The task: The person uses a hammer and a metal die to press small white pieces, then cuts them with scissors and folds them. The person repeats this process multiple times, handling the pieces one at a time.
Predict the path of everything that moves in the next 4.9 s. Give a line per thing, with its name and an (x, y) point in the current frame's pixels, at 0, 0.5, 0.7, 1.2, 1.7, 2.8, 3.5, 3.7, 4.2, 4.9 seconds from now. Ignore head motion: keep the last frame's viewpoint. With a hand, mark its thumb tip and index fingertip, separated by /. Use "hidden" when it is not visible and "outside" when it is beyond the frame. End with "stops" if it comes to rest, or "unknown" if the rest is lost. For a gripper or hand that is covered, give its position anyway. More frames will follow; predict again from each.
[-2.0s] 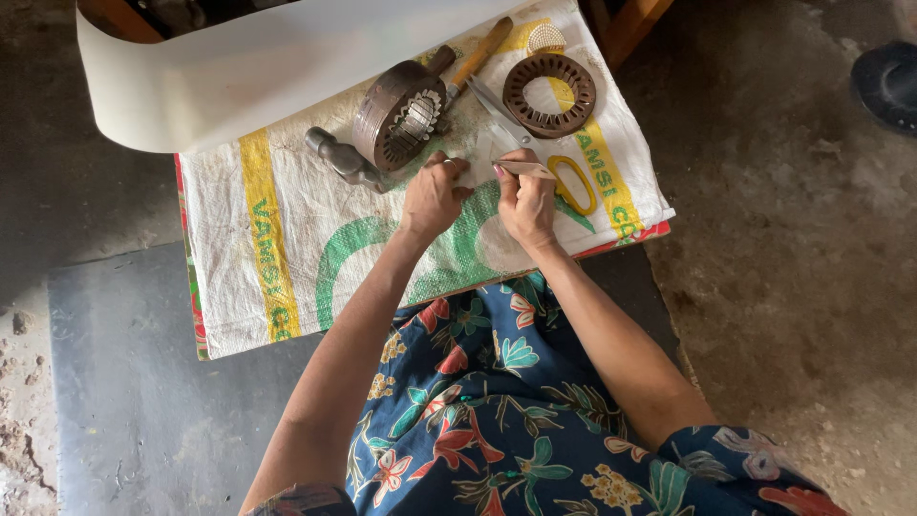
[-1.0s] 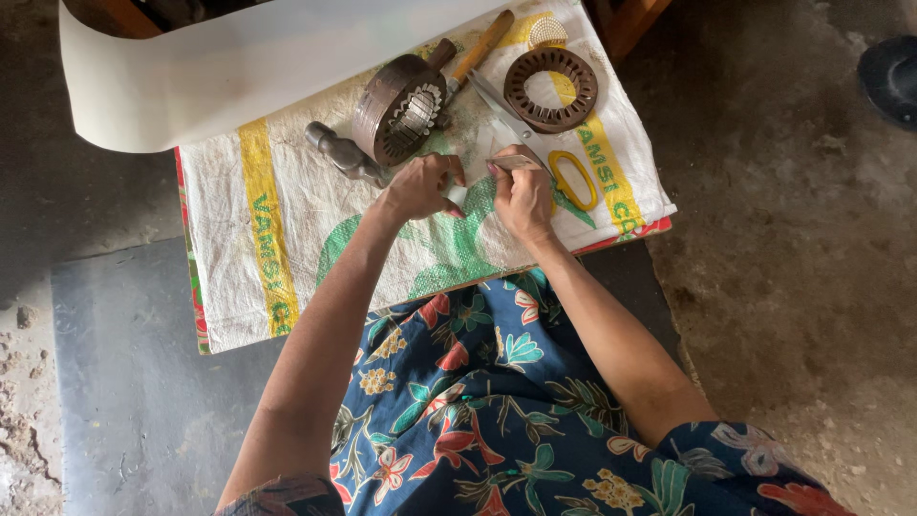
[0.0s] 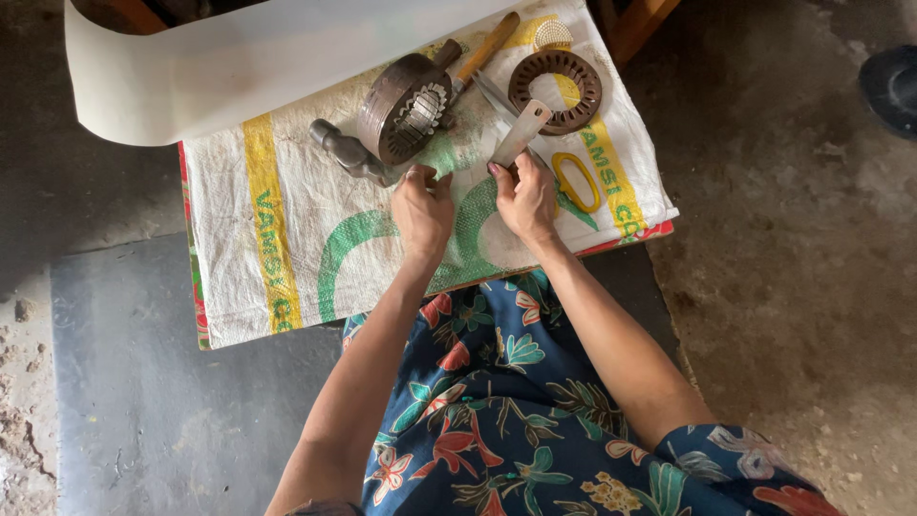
steel ruler: (519, 136) (501, 118) (487, 123) (473, 126) (477, 120) (483, 156) (479, 187) (479, 188) (497, 129) (485, 142)
left hand: (445, 175)/(432, 177) (484, 213)/(466, 185) (482, 213)/(468, 185) (476, 216)/(468, 187) (473, 220)/(468, 193) (458, 214)/(445, 162) (457, 211)/(441, 141) (456, 210)/(441, 140) (435, 211)/(420, 142) (436, 196)/(431, 163)
right hand: (493, 166)/(507, 167) (472, 161)/(497, 160) (469, 169)/(480, 162) (470, 176)/(483, 168) (473, 164)/(480, 161) (476, 175)/(476, 173) (485, 189)/(474, 182) (486, 188)/(476, 180) (484, 174)/(487, 168) (474, 184)/(464, 161)

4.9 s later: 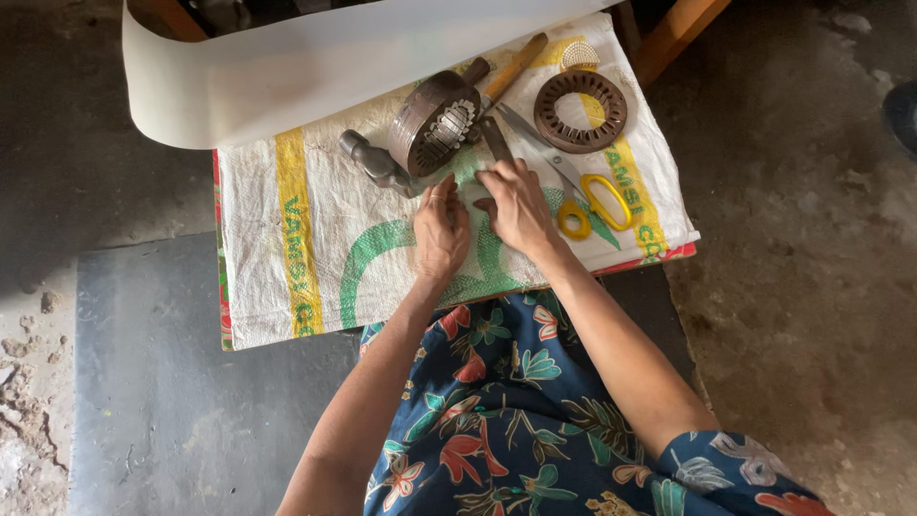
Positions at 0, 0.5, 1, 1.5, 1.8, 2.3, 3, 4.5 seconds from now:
left hand: (453, 206)/(449, 174) (474, 187)/(471, 182) (462, 179)/(461, 175) (465, 181)/(463, 177) (466, 183)/(464, 180) stops
right hand: (490, 195)/(482, 173) (492, 189)/(490, 183) (482, 192)/(481, 164) (489, 195)/(478, 169) (491, 194)/(478, 174) (488, 195)/(477, 176) (482, 193)/(478, 183) (470, 199)/(472, 188)

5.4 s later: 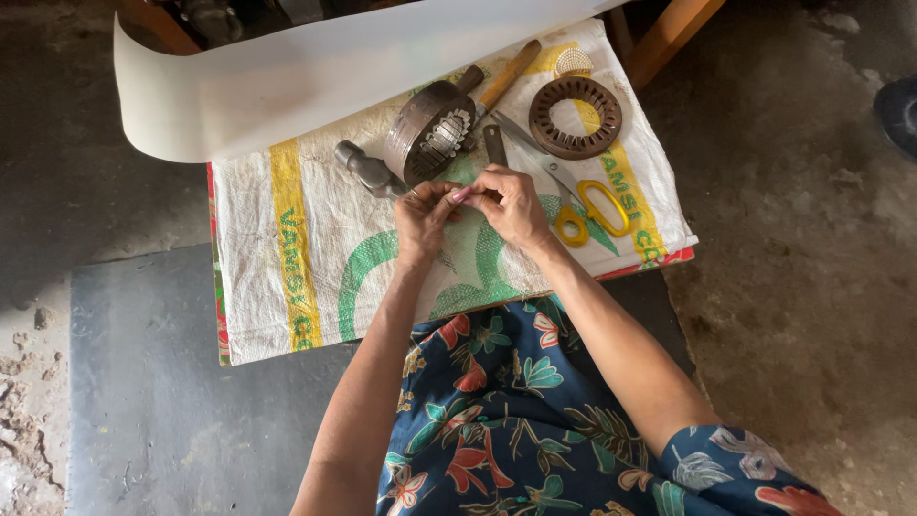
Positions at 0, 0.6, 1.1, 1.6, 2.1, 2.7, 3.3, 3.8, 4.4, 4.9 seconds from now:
small white insulation piece: (463, 193) (455, 168) (455, 165) (455, 167) hidden hidden hidden hidden hidden hidden
left hand: (461, 189)/(459, 187) (426, 181)/(440, 196) (425, 183)/(420, 194) (429, 174)/(380, 152) (422, 172)/(381, 139) (418, 176)/(381, 137) (420, 177)/(383, 139) (420, 173)/(384, 138) (428, 175)/(385, 148) (436, 161)/(402, 135)
right hand: (466, 200)/(466, 195) (461, 168)/(464, 168) (458, 167)/(461, 166) (458, 167)/(458, 164) (468, 168)/(466, 167) (465, 165)/(463, 163) (458, 166)/(461, 169) (459, 167)/(460, 168) (463, 166)/(463, 167) (467, 168)/(460, 167)

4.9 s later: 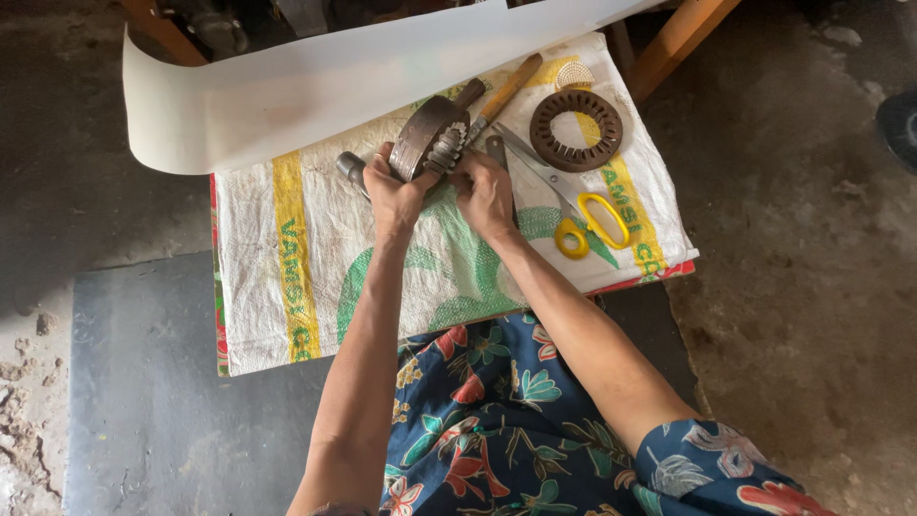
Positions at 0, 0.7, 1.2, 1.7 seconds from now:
left hand: (436, 167)/(404, 142) (436, 175)/(414, 145) (422, 176)/(391, 166) (424, 179)/(391, 171)

